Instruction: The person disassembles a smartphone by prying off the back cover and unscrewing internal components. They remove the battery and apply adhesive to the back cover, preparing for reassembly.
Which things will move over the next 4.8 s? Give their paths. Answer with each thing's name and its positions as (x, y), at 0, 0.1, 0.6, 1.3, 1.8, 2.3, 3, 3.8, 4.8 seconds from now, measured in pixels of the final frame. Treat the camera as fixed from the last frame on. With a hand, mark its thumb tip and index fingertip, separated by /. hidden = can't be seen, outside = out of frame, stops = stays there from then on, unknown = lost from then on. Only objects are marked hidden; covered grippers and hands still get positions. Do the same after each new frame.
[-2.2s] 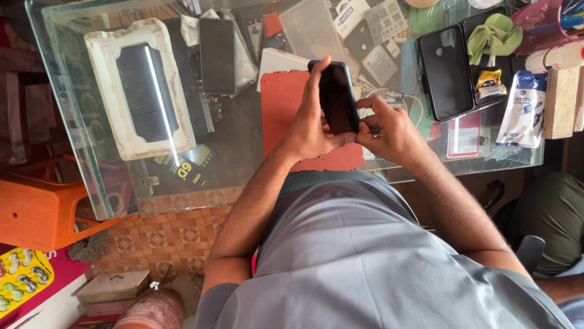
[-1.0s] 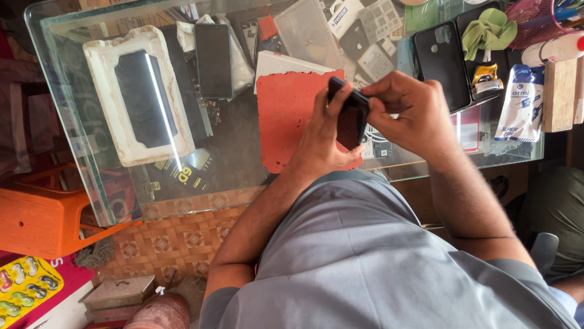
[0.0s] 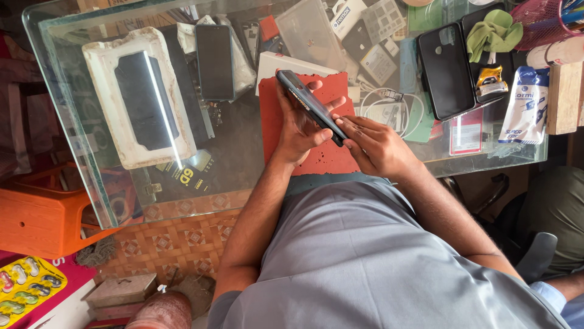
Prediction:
smartphone body: (308, 108) (306, 108) (308, 108) (320, 109) (325, 115) (316, 114) (319, 117) (331, 125) (348, 120)
dark phone back cover: (313, 105) (311, 105) (311, 105) (322, 107) (334, 105) (344, 96) (378, 37) (371, 39) (371, 39)
left hand: (330, 132)/(285, 73) (326, 131)/(282, 72) (309, 125)/(296, 74) (336, 137)/(292, 68) (346, 144)/(300, 71) (322, 126)/(306, 82) (297, 110)/(302, 100) (311, 133)/(285, 149) (338, 143)/(320, 100)
right hand: (346, 140)/(341, 119) (342, 143)/(338, 121) (352, 142)/(331, 118) (341, 154)/(335, 117) (345, 140)/(345, 97) (359, 116)/(360, 90) (407, 35)/(401, 14) (347, 152)/(351, 103) (497, 83)/(508, 70)

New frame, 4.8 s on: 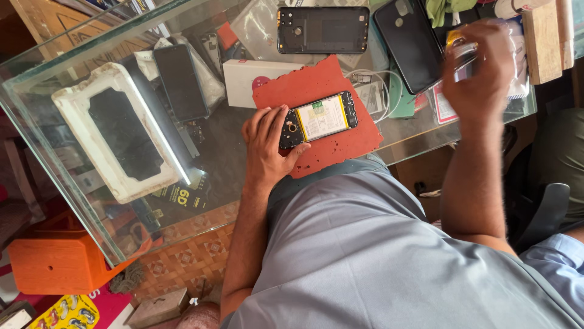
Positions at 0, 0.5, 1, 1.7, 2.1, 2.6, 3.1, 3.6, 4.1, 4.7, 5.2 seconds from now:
smartphone body: (317, 120) (317, 118) (315, 112) (311, 107) stops
orange precision screwdriver: hidden hidden (438, 69) (314, 124) (307, 126) (308, 124) (302, 123) (302, 121) (309, 118) (307, 103) (297, 106)
left hand: (312, 145)/(284, 107) (312, 142)/(282, 108) (312, 138)/(281, 104) (296, 134)/(286, 116) (296, 133)/(286, 117) (296, 133)/(286, 118) (296, 133)/(287, 116) (293, 134)/(286, 119) (298, 133)/(287, 115) (288, 128)/(286, 126) (289, 130)/(286, 126)

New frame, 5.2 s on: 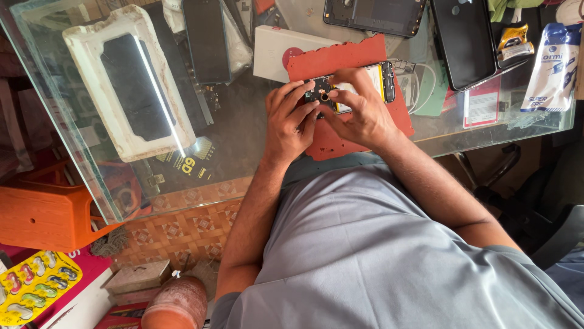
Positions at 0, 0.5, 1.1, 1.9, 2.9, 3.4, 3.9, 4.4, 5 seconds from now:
orange precision screwdriver: (336, 83) (336, 82) (337, 83) (346, 81) (346, 71) (339, 75) (339, 68) (337, 72) (339, 76)
right hand: (327, 101)/(335, 88) (331, 95)/(336, 80) (339, 91)/(341, 77) (348, 90)/(360, 66) (339, 80)/(360, 58) (332, 83)/(336, 68) (327, 80)/(344, 56) (329, 88)/(347, 64) (337, 89)/(355, 62)

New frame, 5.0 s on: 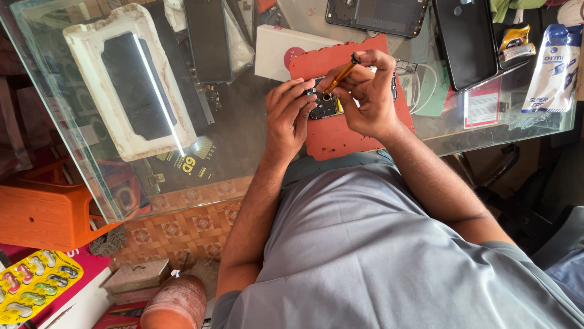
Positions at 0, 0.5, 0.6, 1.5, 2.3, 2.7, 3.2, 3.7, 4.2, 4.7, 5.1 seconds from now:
orange precision screwdriver: (340, 76) (354, 56) (351, 60) (337, 68) (334, 70) (340, 65) (341, 68) (417, 8) (413, 4) (352, 69) (335, 90)
left hand: (315, 104)/(314, 99) (315, 105)/(313, 102) (316, 105)/(314, 101) (316, 105)/(313, 102) (316, 105)/(313, 103) (316, 105)/(313, 103) (314, 104)/(311, 101) (357, 41)/(353, 36) (363, 27)/(372, 11) (328, 109)/(307, 73) (328, 122)/(299, 75)
right hand: (338, 88)/(357, 62) (345, 69)/(373, 39) (342, 72)/(367, 44) (335, 74)/(346, 55) (330, 82)/(340, 63) (327, 74)/(344, 51) (340, 75)/(355, 53) (405, 14)/(417, 4) outside (343, 83)/(376, 49) (332, 102)/(349, 82)

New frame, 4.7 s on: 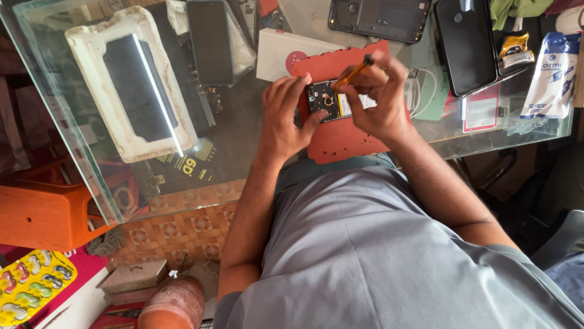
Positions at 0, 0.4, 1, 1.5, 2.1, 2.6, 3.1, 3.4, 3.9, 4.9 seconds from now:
orange precision screwdriver: (351, 74) (334, 94) (326, 105) (323, 100) (324, 98) (333, 86) (327, 85) (321, 91) (318, 90) (321, 86)
left hand: (327, 112)/(306, 77) (327, 125)/(298, 78) (328, 123)/(295, 78) (323, 121)/(297, 77) (323, 123)/(301, 80) (317, 113)/(310, 109) (310, 108)/(306, 106) stops
right hand: (342, 87)/(375, 54) (331, 105)/(348, 86) (318, 111)/(322, 101) (316, 106)/(326, 88) (315, 108)/(329, 88) (331, 99)/(350, 67) (323, 96)/(336, 76) (313, 97)/(321, 86) (310, 104)/(320, 88) (312, 95)/(325, 75)

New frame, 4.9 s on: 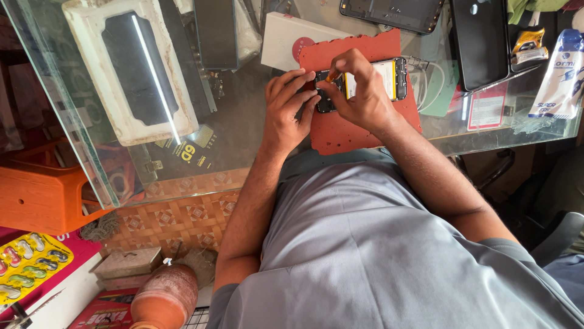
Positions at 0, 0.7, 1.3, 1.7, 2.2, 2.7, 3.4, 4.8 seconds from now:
orange precision screwdriver: (332, 74) (406, 38) (446, 31) (345, 67) (333, 67) stops
left hand: (317, 97)/(314, 95) (342, 65)/(339, 65) (353, 36)/(354, 28) (320, 110)/(300, 77) (325, 115)/(294, 65) (324, 114)/(294, 65) (325, 114)/(298, 68) (314, 96)/(311, 95)
right hand: (322, 84)/(338, 63) (388, 48)/(441, 23) (430, 36)/(495, 15) (339, 78)/(363, 54) (330, 74)/(346, 55) (321, 71)/(329, 46) (328, 76)/(329, 56) (327, 79)/(341, 54)

